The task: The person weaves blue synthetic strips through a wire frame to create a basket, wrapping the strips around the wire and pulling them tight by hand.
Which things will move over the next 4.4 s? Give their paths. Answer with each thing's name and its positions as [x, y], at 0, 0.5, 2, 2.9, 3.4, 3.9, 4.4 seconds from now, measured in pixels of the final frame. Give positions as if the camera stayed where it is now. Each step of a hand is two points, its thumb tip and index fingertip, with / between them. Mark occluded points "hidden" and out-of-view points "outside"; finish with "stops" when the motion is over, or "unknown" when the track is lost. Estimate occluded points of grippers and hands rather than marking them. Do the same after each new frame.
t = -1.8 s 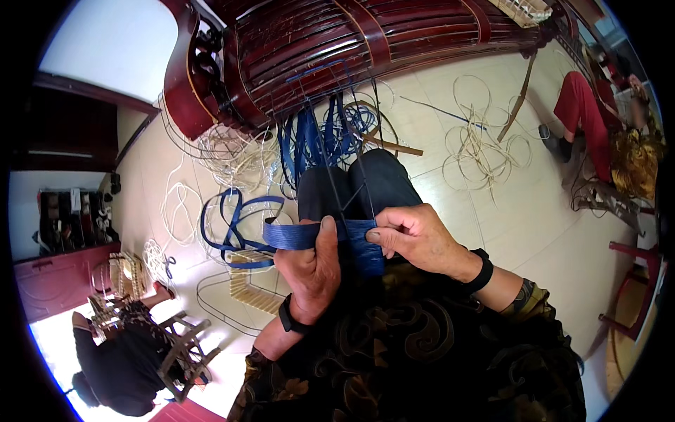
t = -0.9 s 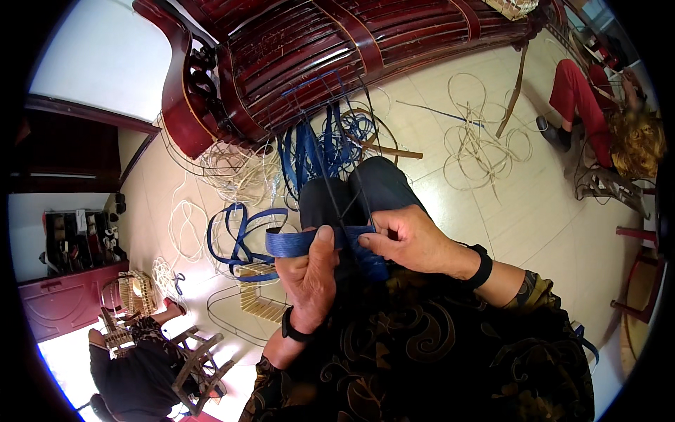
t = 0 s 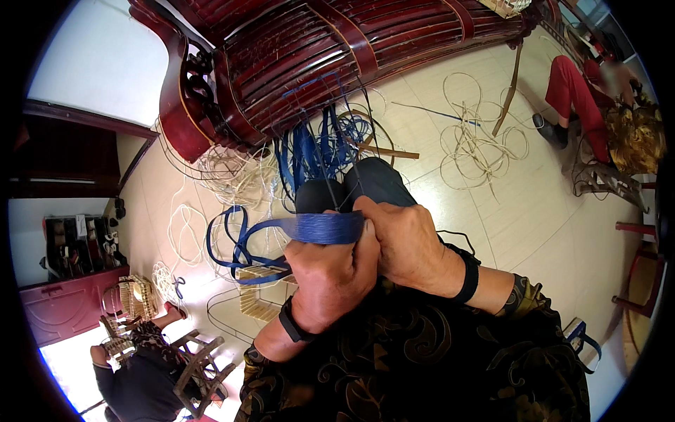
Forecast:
black wire basket frame with blue-wrapped handle: [340, 179] [342, 181] [340, 169] [346, 177] [350, 168] [366, 164] [374, 187]
long blue synthetic strip: [322, 228] [328, 234] [321, 214] [324, 194] [330, 194] [345, 219] [397, 237]
left hand: [367, 232]/[363, 233] [342, 215]/[353, 204] [349, 208]/[353, 199] [350, 213]/[357, 205] [354, 210]/[362, 201] [373, 230]/[376, 212] [361, 258]/[364, 231]
right hand: [360, 231]/[362, 213] [364, 215]/[365, 207] [352, 204]/[355, 191] [369, 206]/[359, 204] [372, 205]/[362, 206] [417, 220]/[395, 228] [492, 227]/[478, 226]

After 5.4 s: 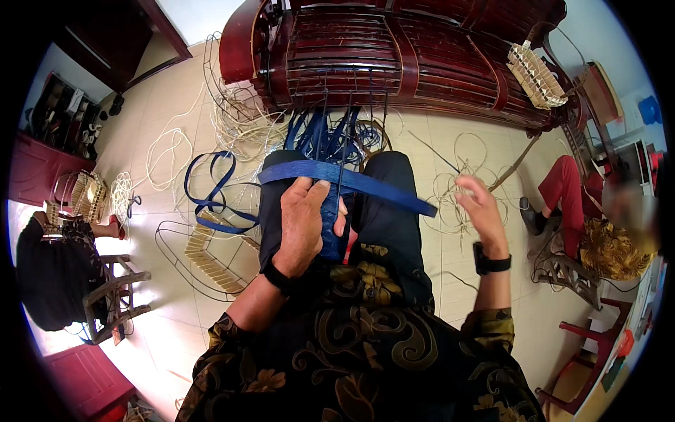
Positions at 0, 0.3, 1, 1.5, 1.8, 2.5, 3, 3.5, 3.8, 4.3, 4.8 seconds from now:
black wire basket frame with blue-wrapped handle: [337, 148] [344, 151] [338, 154] [318, 153] [332, 152] [317, 157] [341, 157] [327, 155] [333, 159] [324, 160] [314, 167]
long blue synthetic strip: [353, 181] [331, 170] [363, 188] [408, 198] [368, 198] [417, 214] [333, 179] [418, 202] [371, 200] [373, 190] [373, 197]
left hand: [327, 181]/[337, 182] [345, 187]/[354, 189] [331, 187]/[341, 188] [310, 178]/[321, 177] [328, 183]/[338, 184] [310, 183]/[321, 183] [336, 191]/[346, 190] [320, 181]/[331, 176] [327, 185]/[335, 174] [315, 190]/[327, 185] [305, 187]/[315, 176]
right hand: [456, 194]/[456, 183] [367, 191]/[370, 181] [392, 183]/[389, 165] [550, 254]/[553, 251] [462, 191]/[462, 178] [573, 277]/[576, 280] [359, 197]/[360, 187] [581, 276]/[583, 281] [513, 200]/[512, 189] [449, 206]/[448, 206] [547, 223]/[554, 217]

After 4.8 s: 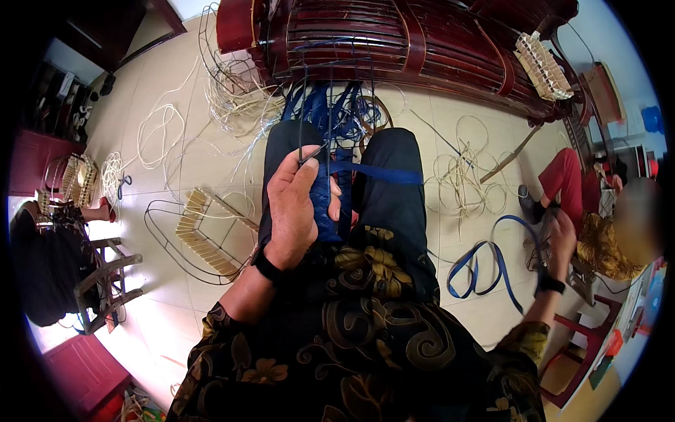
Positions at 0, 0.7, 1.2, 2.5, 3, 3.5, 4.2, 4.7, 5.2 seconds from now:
black wire basket frame with blue-wrapped handle: [321, 139] [369, 145] [385, 143] [394, 144] [402, 143] [402, 139] [391, 127] [392, 130] [395, 136]
long blue synthetic strip: [385, 174] [387, 189] [403, 188] [419, 185] [427, 182] [419, 170] [395, 161] [406, 156] [425, 178]
left hand: [311, 161]/[322, 149] [362, 181]/[371, 166] [367, 167]/[389, 171] [396, 194]/[407, 203] [402, 200]/[411, 206] [403, 195]/[411, 199] [402, 172]/[401, 165] [392, 169]/[402, 169] [392, 172]/[404, 172]
right hand: [551, 214]/[558, 209] [385, 181]/[398, 187] [405, 179]/[417, 190] [428, 180]/[435, 197] [434, 175]/[446, 193] [420, 157]/[427, 178] [394, 145]/[409, 170] [403, 139]/[409, 158] [439, 176]/[436, 193]

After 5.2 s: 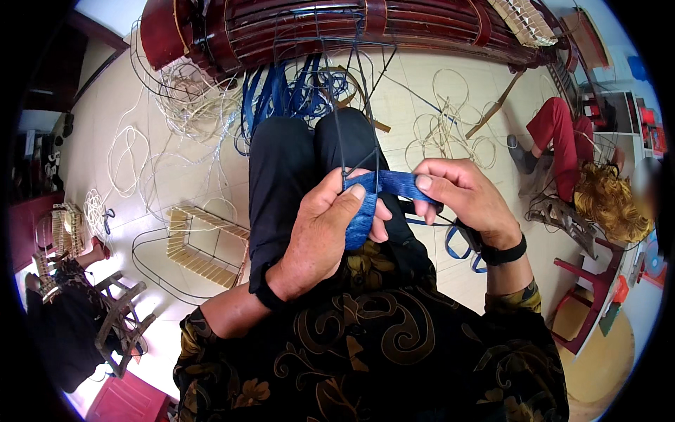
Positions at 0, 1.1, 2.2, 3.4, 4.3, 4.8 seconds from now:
black wire basket frame with blue-wrapped handle: [356, 137] [358, 139] [358, 136] [351, 133] [346, 126] [350, 126]
long blue synthetic strip: [400, 184] [386, 185] [402, 171] [396, 175] [374, 179] [384, 169]
left hand: [359, 186]/[374, 178] [350, 181]/[364, 190] [346, 176]/[368, 191] [342, 175]/[362, 176] [343, 177]/[359, 178] [358, 190]/[369, 185]
right hand: [417, 181]/[416, 197] [383, 173]/[380, 178] [377, 172]/[375, 187] [370, 177]/[370, 184] [371, 168]/[381, 183] [378, 149]/[394, 176]

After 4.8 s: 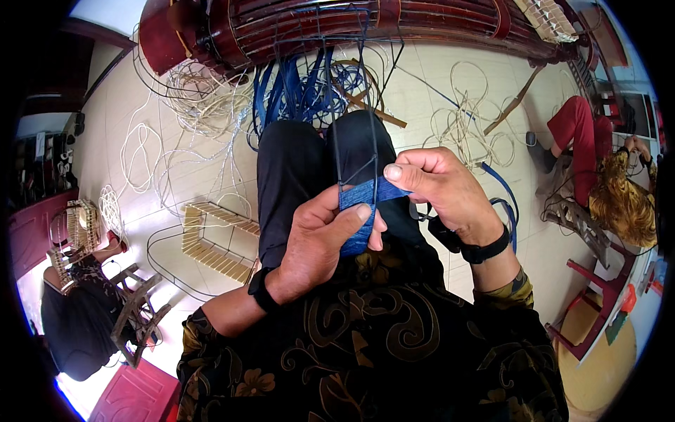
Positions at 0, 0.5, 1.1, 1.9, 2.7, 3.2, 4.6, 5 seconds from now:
black wire basket frame with blue-wrapped handle: [356, 139] [361, 138] [343, 110] [365, 174] [346, 131] [353, 134] [348, 117] [356, 114]
long blue synthetic strip: [391, 189] [373, 186] [347, 188] [353, 149] [350, 152] [359, 161] [351, 136] [361, 130]
left hand: [364, 208]/[376, 203] [374, 208]/[383, 205] [365, 193]/[380, 205] [342, 160]/[366, 158] [329, 168]/[347, 171] [332, 179]/[343, 186] [340, 170]/[351, 166] [361, 173]/[373, 175]
right hand: [385, 168]/[402, 195] [357, 188]/[376, 207] [322, 169]/[360, 172] [330, 140]/[342, 155] [357, 178]/[364, 198] [362, 198]/[382, 219] [361, 200]/[381, 213] [364, 197]/[372, 184]

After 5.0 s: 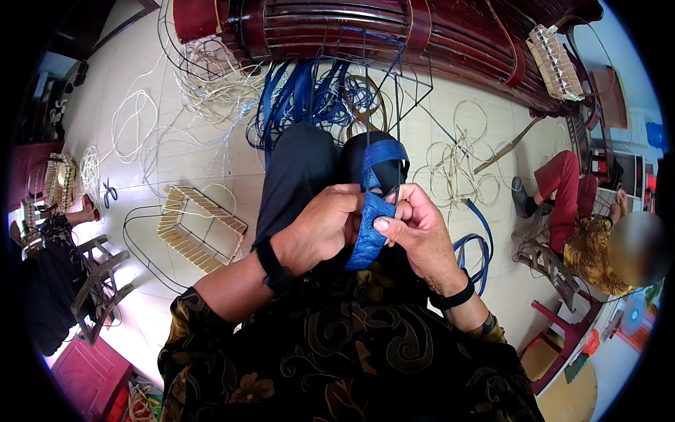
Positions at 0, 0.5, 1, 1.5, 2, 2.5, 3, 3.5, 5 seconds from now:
black wire basket frame with blue-wrapped handle: [383, 137] [380, 157] [366, 147] [366, 147] [368, 150] [370, 151] [382, 148] [389, 148] [389, 145]
long blue synthetic strip: [382, 153] [374, 146] [369, 207] [383, 167] [396, 179] [398, 183] [426, 172] [428, 189] [415, 181]
left hand: [373, 194]/[384, 197] [354, 171]/[359, 183] [346, 208]/[355, 188] [355, 189]/[368, 180] [357, 200]/[376, 185] [359, 203]/[381, 187] [371, 206]/[386, 188] [378, 207]/[394, 186] [382, 203]/[385, 187]
right hand: [377, 218]/[385, 207] [375, 221]/[374, 193] [367, 200]/[376, 221] [366, 202]/[382, 221] [370, 197]/[367, 218] [373, 196]/[369, 210] [413, 181]/[416, 171] [396, 200]/[403, 192] [386, 188]/[389, 180]

